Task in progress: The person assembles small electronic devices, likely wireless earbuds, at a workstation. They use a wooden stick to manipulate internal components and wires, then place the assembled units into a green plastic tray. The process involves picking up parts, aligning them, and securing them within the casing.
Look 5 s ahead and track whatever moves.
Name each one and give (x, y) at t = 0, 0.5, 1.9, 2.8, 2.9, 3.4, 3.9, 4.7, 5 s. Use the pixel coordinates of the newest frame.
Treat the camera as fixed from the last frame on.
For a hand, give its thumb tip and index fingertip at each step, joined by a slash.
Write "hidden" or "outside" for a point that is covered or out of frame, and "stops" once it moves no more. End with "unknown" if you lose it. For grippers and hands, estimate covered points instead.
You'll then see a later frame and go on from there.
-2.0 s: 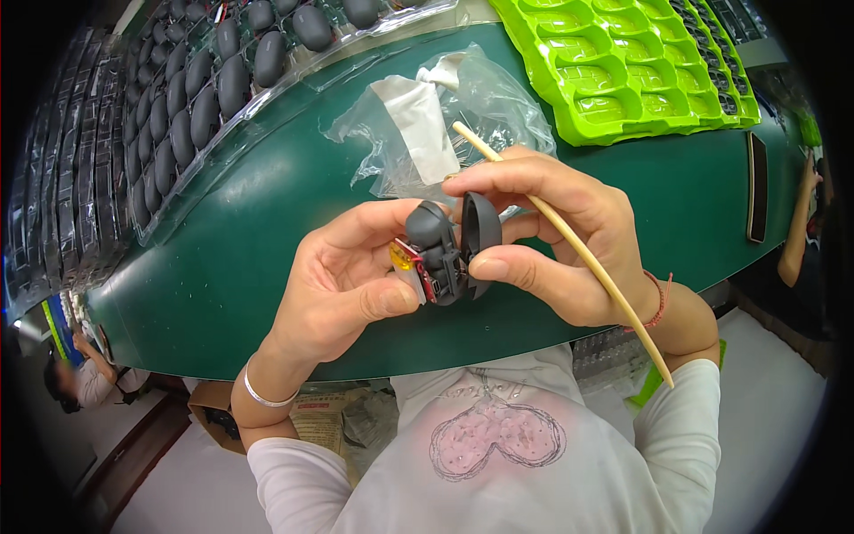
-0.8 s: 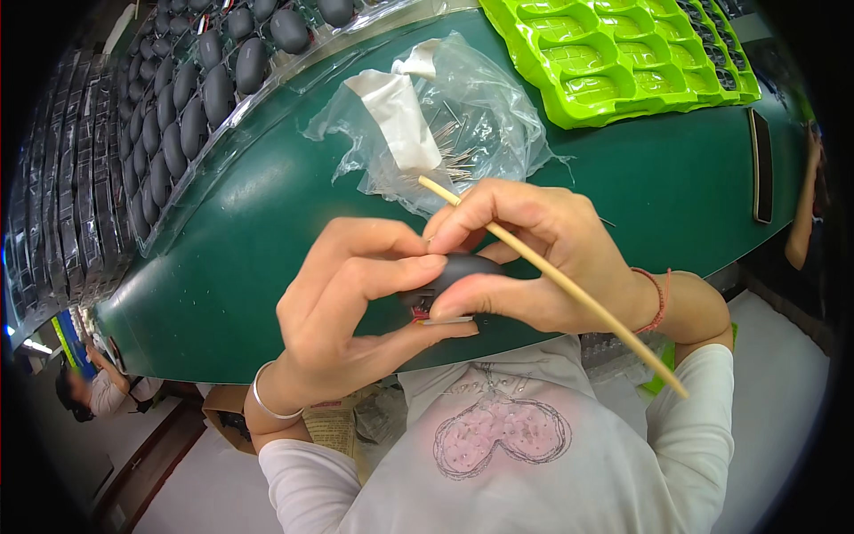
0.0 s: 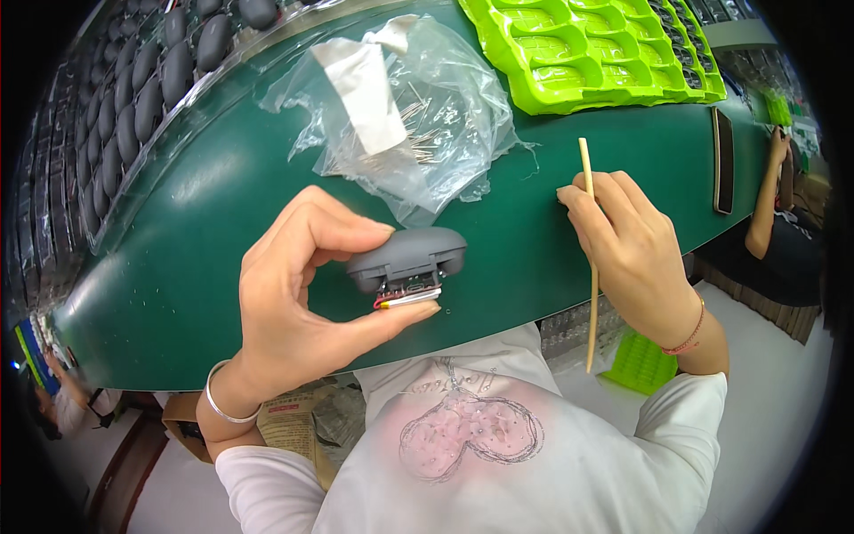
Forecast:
wooden stick: (594, 256) (584, 273) (528, 244) (501, 255) (500, 257) (572, 185) (521, 127) (514, 128) (528, 129)
earbud case body with circuit board: (407, 280) (390, 247) (369, 265) (365, 255) (366, 257) (355, 260) (365, 267) (365, 259) (374, 261)
dark gray oval case lid: (407, 250) (384, 218) (365, 229) (359, 217) (360, 218) (350, 221) (361, 226) (358, 219) (366, 222)
thin metal hinge pin: hidden hidden (407, 224) (406, 210) (406, 212) (392, 213) (411, 219) (420, 209) (423, 211)
left hand: (414, 306)/(379, 241) (401, 277)/(362, 204) (397, 302)/(336, 216) (391, 292)/(328, 205) (392, 296)/(327, 205) (389, 300)/(318, 203) (400, 312)/(329, 219) (402, 299)/(326, 213) (401, 291)/(333, 213)
right hand: (588, 221)/(580, 196) (542, 229)/(539, 207) (435, 235)/(417, 204) (431, 217)/(405, 170) (431, 217)/(405, 170) (568, 214)/(482, 70) (538, 98)/(477, 142) (530, 110)/(480, 147) (526, 120)/(483, 154)

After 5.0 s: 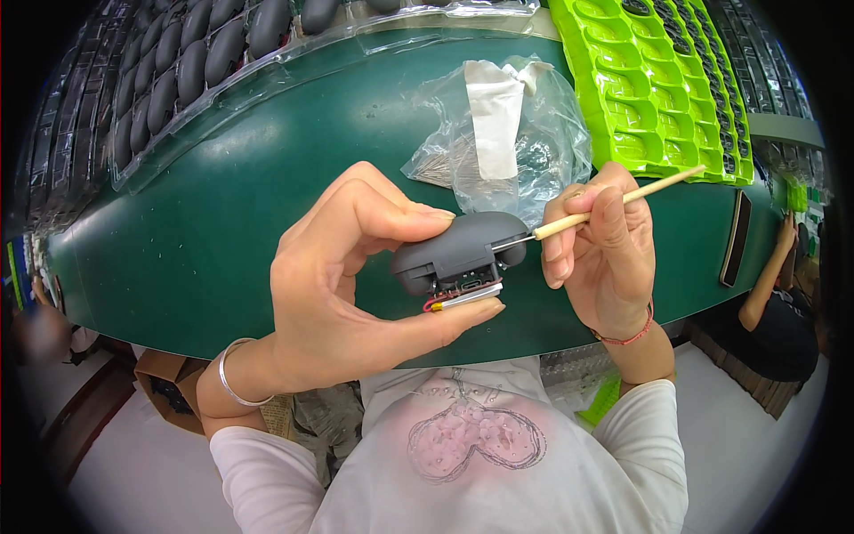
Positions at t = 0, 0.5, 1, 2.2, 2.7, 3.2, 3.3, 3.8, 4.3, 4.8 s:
wooden stick: (619, 200) (622, 205) (616, 209) (609, 234) (636, 214) (655, 219) (641, 258) (584, 288) (590, 292) (612, 291)
earbud case body with circuit board: (462, 278) (467, 291) (476, 283) (477, 295) (465, 273) (454, 269) (449, 272) (484, 281) (488, 281) (444, 197)
dark gray oval case lid: (462, 240) (467, 253) (477, 242) (482, 257) (473, 235) (461, 230) (452, 233) (488, 260) (491, 263) (446, 176)
left hand: (471, 308)/(443, 226) (462, 309)/(444, 244) (463, 301)/(451, 226) (469, 309)/(461, 244) (476, 312)/(453, 214) (467, 313)/(438, 205) (460, 303)/(421, 212) (471, 293)/(461, 243) (448, 305)/(452, 237) (441, 243)/(451, 130)
right hand: (619, 193)/(577, 209) (616, 205)/(584, 214) (604, 204)/(579, 212) (582, 238)/(587, 239) (638, 207)/(618, 219) (630, 221)/(588, 234) (580, 235)/(537, 229) (492, 285)/(506, 248) (503, 289)/(527, 253) (527, 266)/(548, 205)

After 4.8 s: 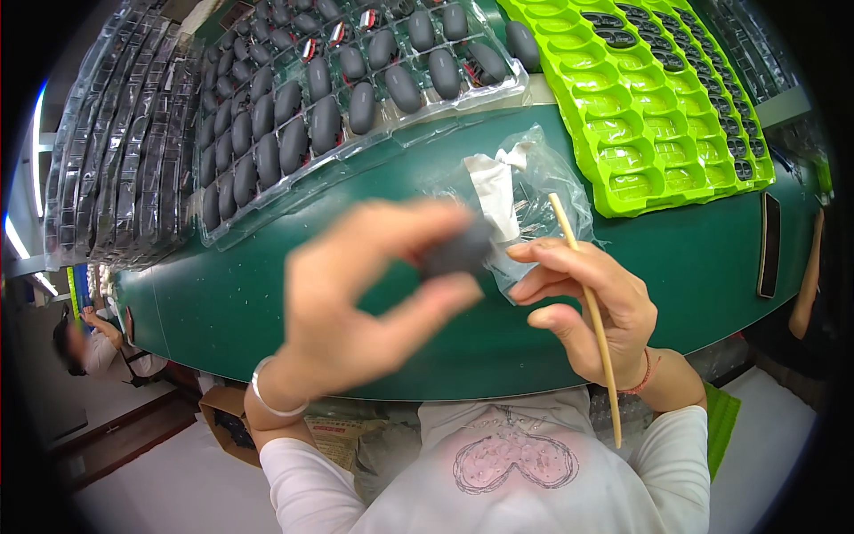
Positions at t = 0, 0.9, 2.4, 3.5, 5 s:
wooden stick: (596, 318) (571, 321) (570, 326) (677, 218) (617, 294)
earbud case body with circuit board: (310, 49) (310, 49) (491, 293) (437, 261) (477, 277)
dark gray oval case lid: hidden hidden hidden (572, 147) (543, 267)
left hand: (459, 292)/(451, 215) (294, 54)/(268, 65) (489, 331)/(487, 270) (425, 290)/(435, 236) (468, 294)/(477, 257)
right hand: (528, 304)/(532, 257) (521, 296)/(514, 270) (510, 323)/(506, 276) (605, 174)/(611, 157) (533, 282)/(529, 223)

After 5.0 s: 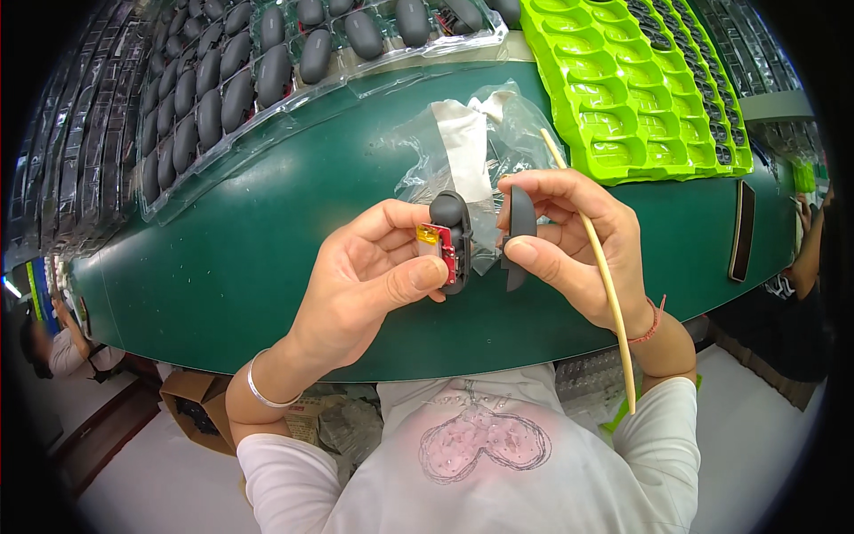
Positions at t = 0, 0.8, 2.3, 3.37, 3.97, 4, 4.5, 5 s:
wooden stick: (603, 267) (597, 282) (587, 290) (575, 289) (574, 291) (575, 292) (520, 214) (562, 221)
earbud case body with circuit board: (444, 243) (452, 267) (452, 281) (462, 302) (468, 295) (466, 299) (410, 259) (421, 255)
dark gray oval case lid: (519, 234) (507, 253) (500, 258) (483, 278) (472, 269) (471, 273) (407, 229) (421, 226)
left hand: (435, 263)/(442, 220) (440, 300)/(446, 240) (439, 334)/(438, 259) (459, 338)/(441, 286) (481, 322)/(456, 244) (480, 324)/(457, 246) (439, 291)/(387, 220) (450, 289)/(404, 219)
right hand: (508, 249)/(505, 183) (499, 287)/(493, 208) (495, 298)/(490, 218) (490, 318)/(475, 247) (491, 312)/(486, 243) (492, 312)/(488, 245) (509, 203)/(513, 189) (520, 191)/(524, 181)

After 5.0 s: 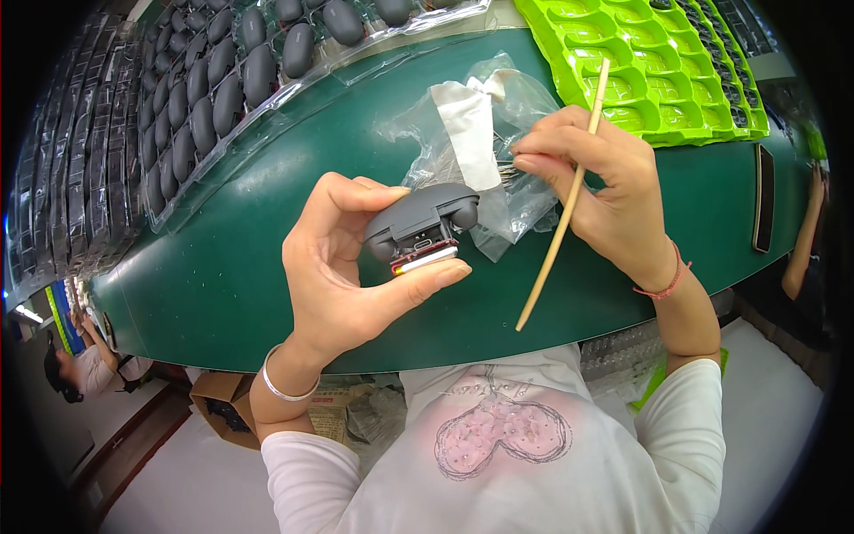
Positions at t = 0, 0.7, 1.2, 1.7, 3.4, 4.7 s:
wooden stick: (574, 194) (575, 259) (588, 274) (578, 260) (592, 167) (586, 175)
earbud case body with circuit board: (423, 240) (452, 246) (470, 272) (459, 260) (471, 267) (472, 268)
dark gray oval case lid: (420, 210) (449, 217) (469, 241) (454, 229) (464, 233) (464, 233)
thin metal hinge pin: (508, 163) (507, 204) (504, 242) (489, 224) (520, 223) (517, 225)
left hand: (457, 274)/(401, 203) (476, 277)/(431, 206) (495, 316)/(456, 229) (491, 297)/(435, 220) (493, 312)/(437, 225) (493, 309)/(438, 224)
right hand: (526, 164)/(529, 153) (498, 268)/(524, 243) (509, 254)/(536, 241) (495, 248)/(507, 205) (619, 135)/(580, 162) (604, 144)/(574, 171)

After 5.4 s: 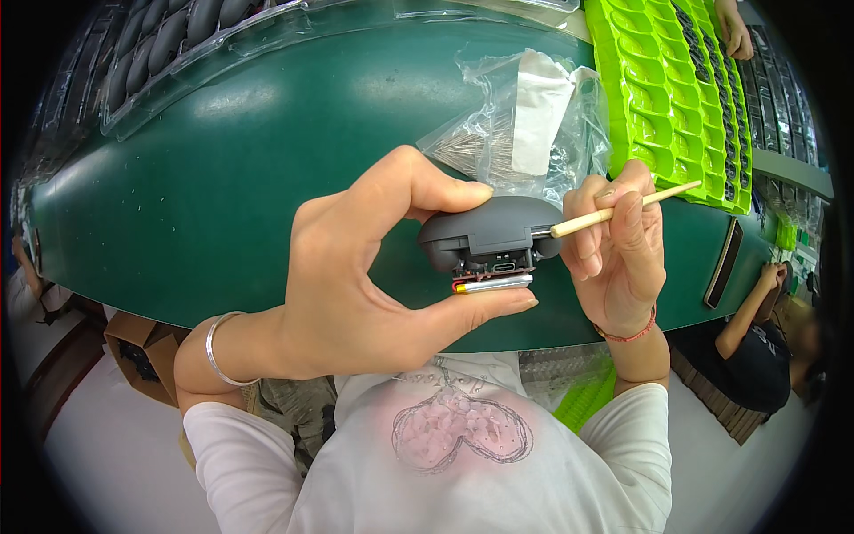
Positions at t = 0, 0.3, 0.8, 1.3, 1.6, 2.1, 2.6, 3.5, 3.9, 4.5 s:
wooden stick: (627, 206) (624, 223) (663, 206) (638, 257) (590, 283) (593, 291) (587, 293) (589, 272) (591, 265) (607, 270)
earbud case body with circuit board: (492, 260) (492, 267) (490, 265) (481, 273) (492, 277) (527, 274) (520, 271) hidden hidden hidden
dark gray oval case lid: (492, 222) (493, 230) (499, 225) (488, 234) (500, 237) (530, 241) (515, 241) hidden hidden hidden
earbud case body with circuit board: hidden hidden hidden hidden hidden hidden outside outside outside (422, 82)
left hand: (497, 302)/(473, 200) (494, 302)/(475, 208) (497, 317)/(478, 196) (485, 321)/(465, 207) (491, 290)/(478, 216) (482, 290)/(504, 213) (498, 287)/(517, 195) outside outside (413, 157)/(392, 66)
right hand: (635, 199)/(611, 207) (621, 216)/(610, 217) (685, 195)/(656, 193) (618, 249)/(569, 241) (507, 313)/(525, 235) (513, 292)/(550, 262) (512, 285)/(537, 248) (539, 233)/(556, 201) (544, 221)/(560, 196) (561, 233)/(574, 211)

